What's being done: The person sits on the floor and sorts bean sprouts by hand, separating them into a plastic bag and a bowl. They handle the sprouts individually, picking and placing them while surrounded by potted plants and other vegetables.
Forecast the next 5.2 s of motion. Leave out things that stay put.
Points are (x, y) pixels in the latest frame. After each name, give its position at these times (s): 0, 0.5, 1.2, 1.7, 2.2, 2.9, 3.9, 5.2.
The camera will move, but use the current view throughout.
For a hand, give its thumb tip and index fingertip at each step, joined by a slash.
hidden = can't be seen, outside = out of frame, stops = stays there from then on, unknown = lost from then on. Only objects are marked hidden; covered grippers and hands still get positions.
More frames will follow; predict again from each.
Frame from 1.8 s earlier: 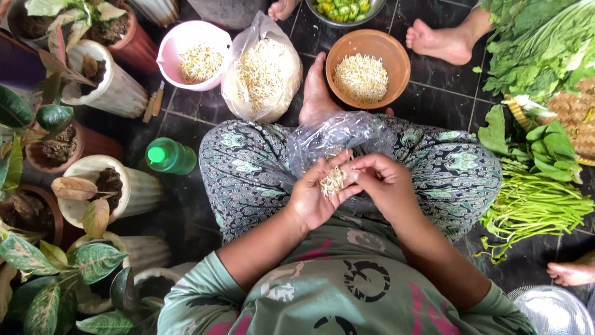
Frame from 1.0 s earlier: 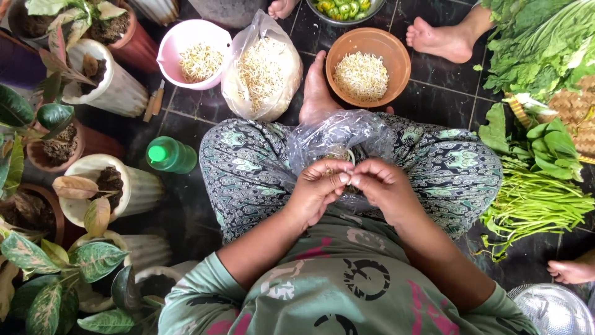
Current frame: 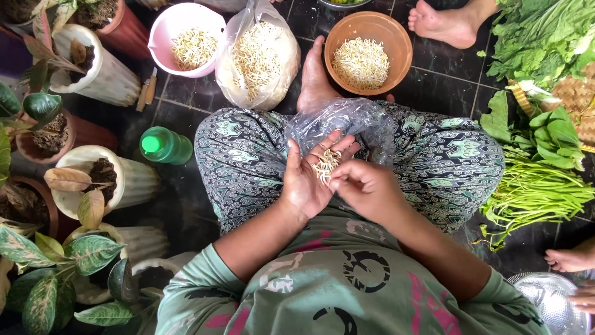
handful of bean sprouts: (326, 165) (327, 164) (337, 172) (335, 170) (333, 172) (339, 180) (338, 180) (327, 164)
left hand: (286, 142)/(340, 132) (294, 145)/(343, 134) (343, 159)/(345, 153) (338, 155)/(341, 152) (336, 155)/(339, 155) (348, 163)/(349, 165) (349, 165)/(351, 165) (298, 139)/(342, 135)
right hand: (335, 184)/(333, 174) (334, 177)/(332, 170) (358, 156)/(353, 154) (363, 157)/(360, 158) (372, 168)/(369, 166) (353, 169)/(350, 157) (355, 163)/(354, 155) (366, 159)/(371, 180)

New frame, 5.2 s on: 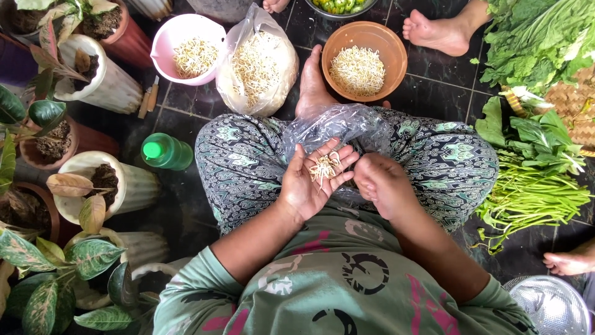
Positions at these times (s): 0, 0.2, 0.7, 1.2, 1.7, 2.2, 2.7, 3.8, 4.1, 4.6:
handful of bean sprouts: (324, 167) (325, 166) (330, 164) (329, 169) (326, 169) (326, 169) (330, 168) (339, 184) (336, 180) (337, 190)
left hand: (296, 143)/(340, 140) (293, 144)/(338, 138) (291, 145)/(340, 139) (320, 153)/(339, 146) (347, 170)/(338, 163) (313, 148)/(341, 143) (317, 168)/(342, 138) (346, 174)/(345, 168) (344, 171)/(341, 165) (348, 183)/(350, 174)
right hand: (363, 162)/(368, 183) (338, 180)/(338, 172) (332, 184)/(319, 179) (349, 169)/(345, 161) (346, 170)/(344, 164) (390, 166)/(384, 167) (384, 171)/(377, 175) (355, 166)/(352, 161) (352, 174)/(349, 157) (349, 179)/(343, 162)

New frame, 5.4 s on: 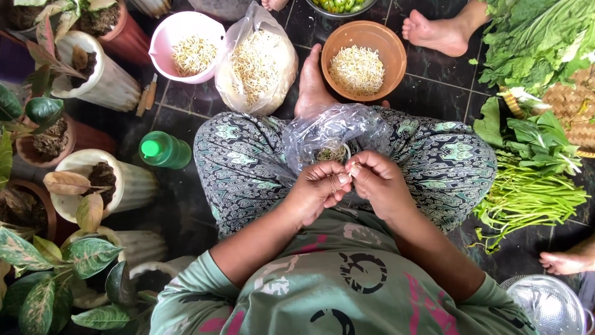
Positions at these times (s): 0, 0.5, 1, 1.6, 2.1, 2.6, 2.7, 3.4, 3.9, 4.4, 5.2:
handful of bean sprouts: (334, 184) (329, 178) (320, 168) (329, 155) (317, 168) (331, 169) (331, 172) (341, 181) (317, 156) (317, 165) (317, 177)
left hand: (347, 174)/(346, 178) (336, 165)/(336, 164) (309, 148)/(333, 147) (281, 130)/(343, 124) (292, 131)/(346, 127) (324, 150)/(343, 151) (326, 152)/(345, 159) (349, 164)/(350, 162) (338, 151)/(334, 152) (331, 145)/(333, 148) (313, 161)/(338, 157)
right hand: (353, 168)/(348, 166) (396, 145)/(388, 145) (391, 35)/(395, 32) (351, 148)/(347, 139) (320, 167)/(319, 159) (340, 149)/(339, 146) (341, 150)/(343, 147) (347, 146)/(347, 146) (342, 148)/(343, 146) (367, 143)/(371, 136) (368, 160)/(353, 159)

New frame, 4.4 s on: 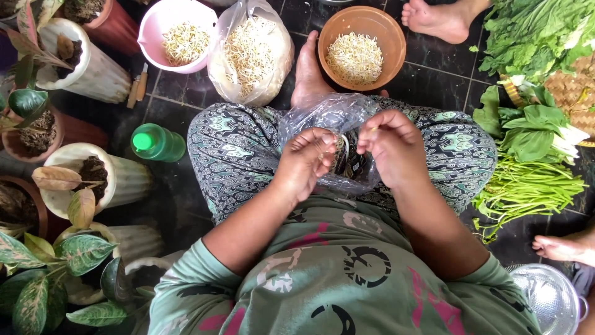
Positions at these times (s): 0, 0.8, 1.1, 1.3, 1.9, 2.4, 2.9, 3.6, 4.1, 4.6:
handful of bean sprouts: (315, 156) (315, 168) (317, 167) (318, 169) (325, 175) (325, 180) (320, 176) (315, 160) (326, 180) (325, 182)
left hand: (330, 135)/(332, 138) (311, 152)/(337, 147) (305, 149)/(337, 144) (303, 148)/(336, 145) (316, 156)/(342, 150) (333, 164)/(337, 161) (324, 157)/(330, 156) (288, 136)/(330, 126) (334, 163)/(343, 156) (334, 163)/(339, 166)
right hand: (367, 133)/(371, 125) (368, 151)/(353, 149) (357, 156)/(343, 151) (342, 164)/(334, 149) (341, 165)/(339, 158) (339, 159)/(340, 154) (376, 96)/(373, 96) (340, 151)/(331, 144) (340, 162)/(342, 159) (353, 133)/(339, 136)

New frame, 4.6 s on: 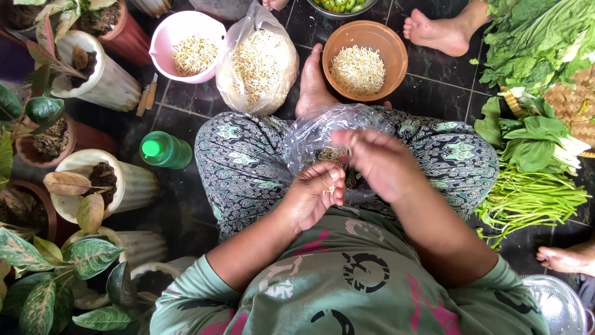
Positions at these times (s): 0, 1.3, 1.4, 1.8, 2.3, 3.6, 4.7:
handful of bean sprouts: (329, 189) (325, 171) (326, 173) (323, 184) (322, 187) (330, 181) (322, 171)
left hand: (338, 170)/(343, 173) (293, 150)/(337, 142) (313, 160)/(338, 149) (331, 169)/(332, 162) (331, 165)/(332, 165) (341, 171)/(345, 170) (271, 149)/(335, 134)
right hand: (357, 142)/(343, 144) (345, 163)/(342, 160) (346, 163)/(343, 160) (341, 165)/(339, 160) (345, 160)/(346, 162) (344, 164)/(342, 164) (331, 176)/(335, 165)

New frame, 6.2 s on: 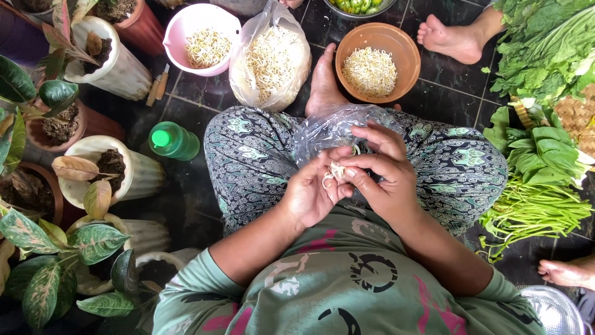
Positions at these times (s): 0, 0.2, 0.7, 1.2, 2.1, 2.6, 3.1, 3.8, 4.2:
left hand: (322, 154)/(347, 151) (335, 162)/(344, 159) (333, 163)/(340, 159) (335, 165)/(343, 163) (309, 150)/(348, 139) (336, 163)/(344, 157) (341, 166)/(346, 170) (353, 182)/(350, 191) (334, 160)/(353, 155)
right hand: (347, 168)/(343, 164) (352, 165)/(347, 162) (348, 174)/(347, 159) (353, 165)/(354, 166) (353, 164)/(343, 153) (346, 163)/(348, 156) (348, 169)/(346, 155) (359, 170)/(355, 171) (407, 63)/(397, 67)

